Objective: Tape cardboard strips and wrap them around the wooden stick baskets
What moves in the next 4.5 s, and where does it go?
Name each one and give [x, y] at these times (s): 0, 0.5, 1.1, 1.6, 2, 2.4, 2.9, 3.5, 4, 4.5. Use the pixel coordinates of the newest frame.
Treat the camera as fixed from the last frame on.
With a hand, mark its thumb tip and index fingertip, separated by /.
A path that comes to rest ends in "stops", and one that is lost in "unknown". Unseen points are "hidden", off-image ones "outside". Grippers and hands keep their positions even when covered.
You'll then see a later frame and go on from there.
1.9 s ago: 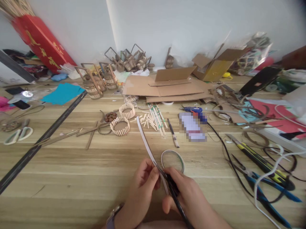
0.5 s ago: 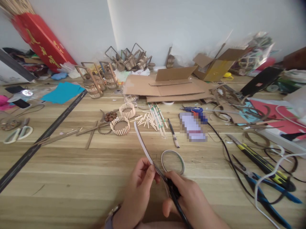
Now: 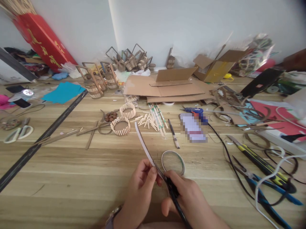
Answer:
taped cardboard strip: [153, 163] [154, 165] [155, 166] [155, 166] [154, 167] [154, 168] [155, 168] [156, 170] [156, 171] [159, 173]
left hand: [156, 165]/[158, 173] [151, 159]/[152, 164] [151, 160]/[153, 167] [154, 162]/[156, 169] [149, 157]/[149, 164] [148, 160]/[150, 166] [150, 162]/[153, 169] [149, 159]/[149, 164] [150, 162]/[151, 168] [154, 163]/[156, 170]

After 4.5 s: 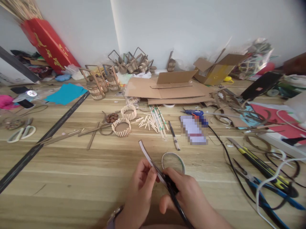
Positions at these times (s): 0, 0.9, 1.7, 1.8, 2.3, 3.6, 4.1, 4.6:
taped cardboard strip: [159, 174] [160, 177] [161, 179] [161, 180] [161, 181] [162, 182] [164, 185] [176, 192]
black scissors: [172, 191] [174, 192] [174, 193] [174, 193] [174, 194] [172, 192] [177, 189] [216, 172]
left hand: [155, 165]/[157, 171] [150, 160]/[151, 167] [149, 160]/[150, 167] [147, 158]/[147, 165] [148, 162]/[147, 170] [147, 162]/[150, 169] [152, 163]/[153, 170] [152, 161]/[149, 168]
right hand: [153, 196]/[162, 184] [155, 199]/[164, 186] [154, 201]/[164, 189] [154, 201]/[165, 189] [155, 201]/[166, 190] [152, 199]/[163, 187] [159, 188]/[168, 184] [214, 171]/[208, 161]

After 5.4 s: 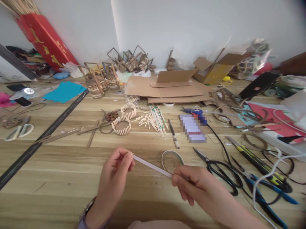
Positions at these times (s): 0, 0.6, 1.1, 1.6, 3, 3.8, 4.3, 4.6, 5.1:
taped cardboard strip: [165, 173] [187, 168] [184, 175] [178, 175] [186, 175] [189, 178] [186, 181] stops
left hand: [131, 151]/[131, 161] [141, 160]/[137, 172] [157, 169]/[157, 180] [156, 170]/[157, 177] [161, 172]/[157, 180] [163, 178]/[164, 187] [163, 179]/[164, 187] stops
right hand: [171, 177]/[179, 192] [227, 165]/[245, 187] [167, 172]/[166, 175] [161, 171]/[163, 180] [167, 173]/[163, 176] [171, 174]/[171, 186] [170, 174]/[171, 187] [169, 173]/[171, 186] [171, 174]/[172, 187]

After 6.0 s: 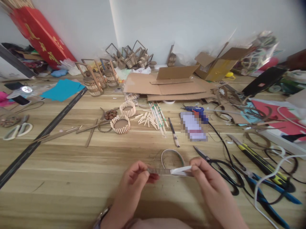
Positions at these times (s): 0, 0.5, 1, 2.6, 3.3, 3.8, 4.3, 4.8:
taped cardboard strip: [170, 172] [168, 163] [153, 170] [204, 150] [201, 192] [195, 173] [193, 181] [190, 180]
wooden stick basket: [128, 109] [128, 109] [128, 109] hidden [173, 182] [170, 159] [168, 157] [167, 157]
white tape backing strip: [182, 170] [240, 147] [296, 125] hidden hidden hidden hidden hidden
left hand: [150, 170]/[149, 175] [135, 166]/[128, 166] [124, 166]/[120, 162] unknown

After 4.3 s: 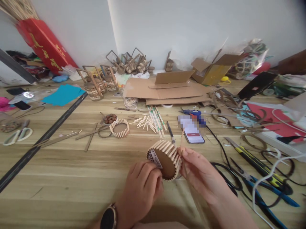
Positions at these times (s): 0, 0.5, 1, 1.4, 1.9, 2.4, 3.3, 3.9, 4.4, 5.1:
taped cardboard strip: [189, 183] [187, 182] [189, 179] [184, 188] [163, 174] [160, 178] [157, 180] [153, 180] [154, 183] [151, 196]
wooden stick basket: [164, 160] [164, 160] [169, 159] [159, 163] [145, 152] [143, 152] [147, 157] [149, 159] [148, 159] [151, 168]
left hand: [157, 174]/[162, 176] [159, 175]/[163, 175] [139, 166]/[138, 170] [159, 163]/[154, 148] [139, 165]/[139, 142] [148, 174]/[136, 141] [144, 163]/[136, 144] [142, 161]/[139, 143] [143, 168]/[130, 146] [139, 181]/[135, 149]
right hand: [180, 151]/[178, 156] [178, 151]/[177, 157] [183, 152]/[184, 158] [171, 162]/[173, 168] [170, 176]/[178, 187] [167, 178]/[172, 187] [164, 179]/[172, 190] [161, 175]/[168, 185] [160, 175]/[160, 174] [153, 202]/[155, 161]

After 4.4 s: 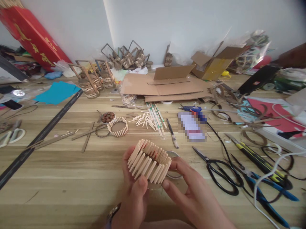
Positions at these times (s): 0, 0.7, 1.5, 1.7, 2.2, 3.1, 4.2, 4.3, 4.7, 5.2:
taped cardboard strip: [155, 186] [153, 201] [150, 182] [145, 180] [156, 190] [163, 185] [147, 188] [146, 190] [142, 194] [137, 196]
wooden stick basket: [149, 163] [152, 171] [153, 162] [153, 162] [153, 165] [149, 167] [152, 164] [151, 165] [149, 168] [147, 168]
left hand: [143, 172]/[129, 147] [139, 187]/[135, 150] [128, 161]/[135, 145] [147, 182]/[137, 145] [145, 180]/[144, 146] [131, 177]/[151, 153] [160, 188]/[135, 144] [159, 188]/[135, 146] [156, 192]/[132, 147] [146, 191]/[128, 149]
right hand: [162, 177]/[161, 175] [155, 209]/[155, 162] [157, 178]/[159, 162] [157, 179]/[160, 162] [159, 186]/[163, 169] [167, 178]/[171, 186] [163, 179]/[166, 187] [163, 180]/[165, 189] [163, 188]/[162, 190] [175, 194]/[166, 175]

